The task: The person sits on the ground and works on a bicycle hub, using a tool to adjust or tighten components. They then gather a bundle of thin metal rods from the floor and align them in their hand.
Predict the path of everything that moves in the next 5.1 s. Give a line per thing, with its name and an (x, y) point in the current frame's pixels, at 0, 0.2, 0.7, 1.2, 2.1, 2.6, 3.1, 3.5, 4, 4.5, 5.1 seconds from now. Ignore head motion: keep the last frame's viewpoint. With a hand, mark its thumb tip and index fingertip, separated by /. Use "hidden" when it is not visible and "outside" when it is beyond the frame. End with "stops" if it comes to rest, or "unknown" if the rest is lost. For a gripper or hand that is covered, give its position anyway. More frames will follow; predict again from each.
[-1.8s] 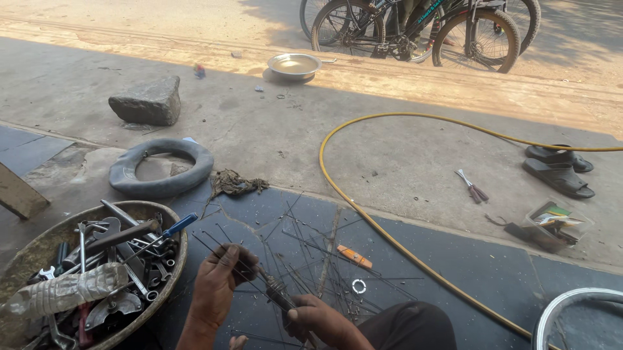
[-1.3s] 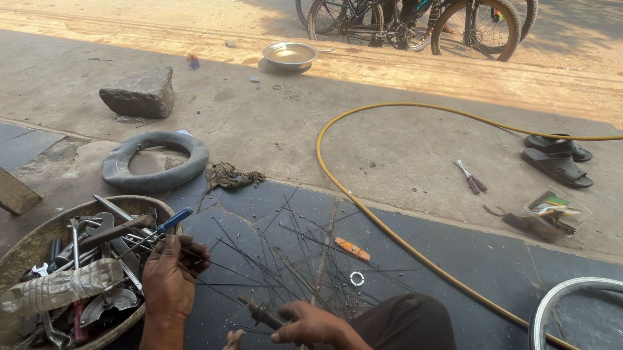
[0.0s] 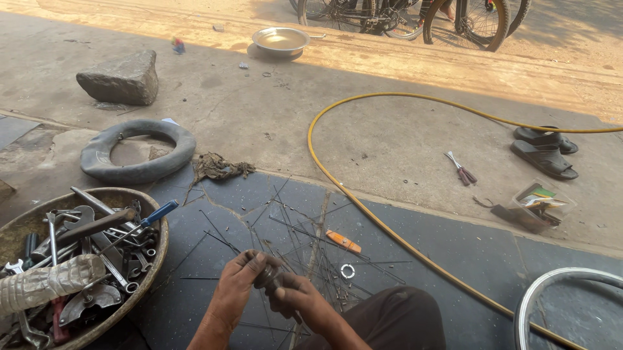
dark metal bicycle hub with axle: (274, 285) (266, 278) (253, 272) (249, 275) (253, 271) (247, 274) (248, 275) (248, 276) (250, 273) (254, 276) (249, 281)
left hand: (258, 253)/(273, 263) (240, 245)/(258, 251) (222, 243)/(237, 247) (215, 242)/(231, 246) (224, 241)/(244, 241) (219, 241)/(239, 243) (218, 243)/(240, 243) (227, 242)/(243, 241) (226, 241)/(247, 244) (233, 242)/(253, 246) (231, 244)/(251, 248)
right hand: (280, 290)/(271, 291) (283, 285)/(275, 273) (273, 292)/(276, 284) (274, 288)/(265, 296) (278, 283)/(263, 299) (273, 281)/(260, 295) (270, 290)/(259, 309) (264, 292)/(256, 302) (274, 283)/(260, 295) (284, 276)/(264, 300) (267, 296)/(259, 303)

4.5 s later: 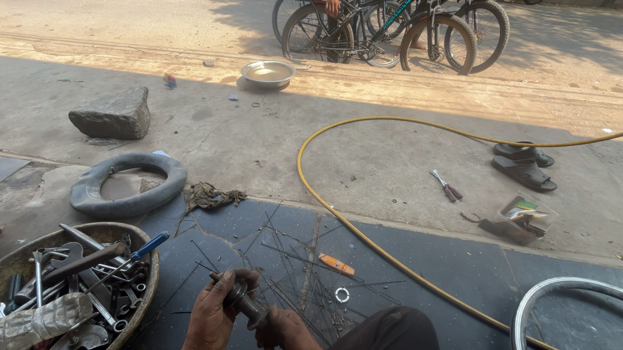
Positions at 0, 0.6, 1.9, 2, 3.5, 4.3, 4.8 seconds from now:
left hand: (225, 272)/(245, 274) (223, 274)/(244, 276) (226, 276)/(244, 274) (228, 275)/(245, 274) (208, 269)/(232, 271) (199, 268)/(223, 268) (204, 270)/(227, 273)
right hand: (278, 304)/(259, 330) (261, 326)/(253, 334) (260, 328)/(252, 336) (260, 329)/(251, 336) (271, 310)/(266, 311) (283, 282)/(273, 290) (261, 329)/(255, 331)

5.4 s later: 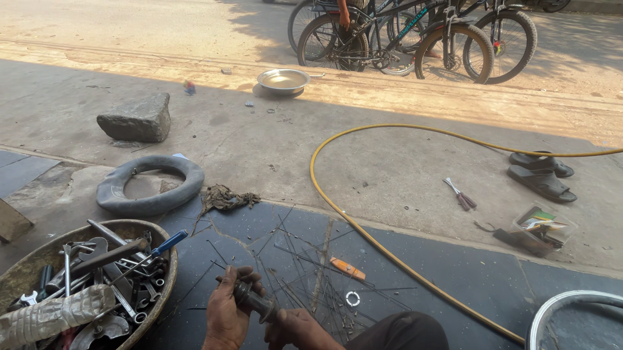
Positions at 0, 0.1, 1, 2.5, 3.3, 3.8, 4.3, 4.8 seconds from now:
dark metal bicycle hub with axle: (256, 302) (261, 300) (262, 301) (292, 316) (288, 323) (289, 322) (289, 318) (275, 312)
left hand: (224, 269)/(247, 271) (227, 268)/(252, 270) (220, 266)/(246, 268) (274, 304)/(290, 289) (272, 309)/(290, 304) (274, 310)/(290, 304) (281, 311)/(291, 294) (255, 279)/(271, 275)
right hand: (285, 310)/(272, 332) (294, 299)/(278, 323) (289, 305)/(280, 315) (318, 288)/(284, 301) (316, 295)/(282, 311) (315, 296)/(284, 310) (313, 293)/(284, 315) (306, 303)/(280, 314)

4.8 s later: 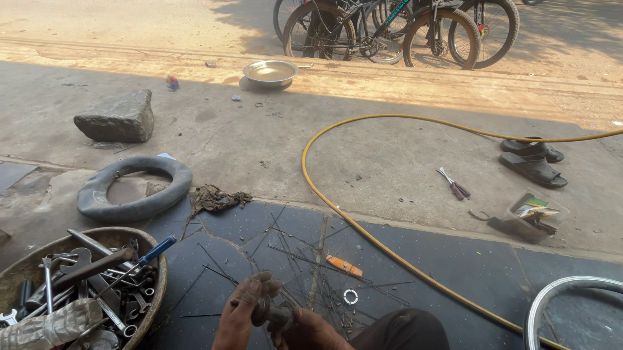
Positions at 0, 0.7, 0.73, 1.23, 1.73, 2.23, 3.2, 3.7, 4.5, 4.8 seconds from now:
dark metal bicycle hub with axle: (273, 315) (273, 289) (272, 291) (275, 297) (278, 297) (272, 295) (274, 294) (279, 295) (282, 293) (287, 299)
left hand: (250, 283)/(267, 277) (217, 318)/(190, 254) (211, 334)/(181, 261) (234, 349)/(218, 340) outside/(221, 348) (207, 296)/(199, 294) unknown
right hand: (304, 305)/(277, 317) (294, 288)/(285, 296) (294, 288)/(285, 297) (305, 283)/(289, 294) (307, 284)/(290, 295) (295, 259)/(279, 268) (304, 273)/(285, 284) (307, 272)/(285, 285) (311, 274)/(289, 287) (317, 274)/(297, 288)

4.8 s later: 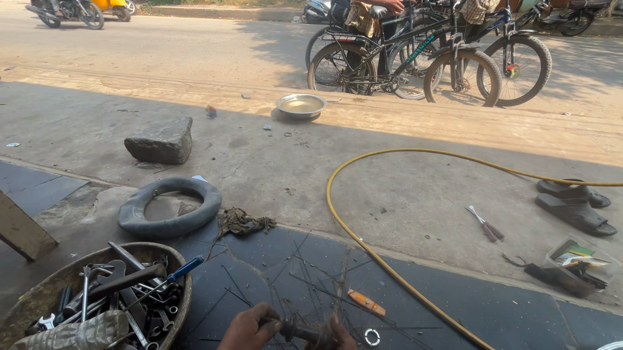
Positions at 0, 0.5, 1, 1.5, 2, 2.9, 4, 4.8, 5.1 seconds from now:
dark metal bicycle hub with axle: (304, 332) (299, 336) (287, 337) (282, 336) (288, 338) (283, 334) (303, 328) (268, 329) (269, 332)
left hand: (276, 325)/(274, 320) (271, 323)/(271, 322) (256, 317)/(256, 319) (252, 315)/(250, 322) (258, 314)/(256, 331) (255, 315)/(253, 322) (275, 309)/(273, 321) (265, 313)/(254, 320) (269, 316)/(255, 325)
right hand: (336, 309)/(314, 321) (326, 322)/(305, 327) (313, 336)/(296, 340) (310, 344)/(303, 346) (318, 320)/(305, 339) (314, 329)/(304, 339) (325, 307)/(310, 325) (410, 137)/(402, 147) (415, 106)/(408, 119)

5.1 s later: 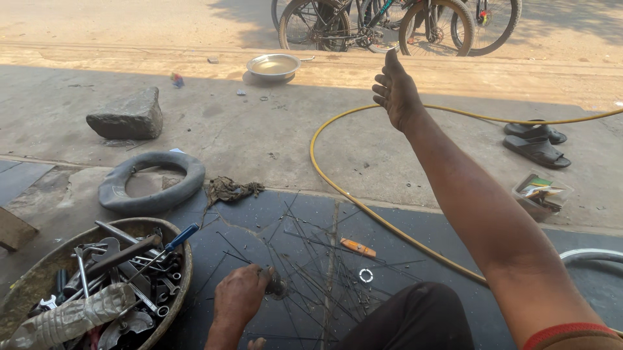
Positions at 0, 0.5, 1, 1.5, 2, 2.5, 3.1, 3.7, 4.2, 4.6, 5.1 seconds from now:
dark metal bicycle hub with axle: (273, 284) (276, 285) (279, 287) (281, 289) (289, 285) (299, 287) (297, 288) (299, 280) stops
left hand: (270, 270)/(258, 280) (274, 274)/(261, 284) (276, 276)/(264, 286) (280, 278)/(266, 287) (277, 273)/(267, 282) (285, 280)/(285, 268) (282, 274)/(278, 264) (281, 268)/(272, 267) (279, 276)/(276, 278) (278, 274)/(275, 280) (277, 273)/(271, 282)
right hand: (394, 53)/(387, 69) (384, 55)/(374, 72) (387, 78)/(369, 90) (335, 233)/(334, 234) (328, 256)/(324, 264) (318, 266)/(316, 285) (319, 285)/(315, 285) (317, 268)/(317, 284) (321, 267)/(318, 282) (321, 268)/(320, 284) (328, 261)/(322, 282)

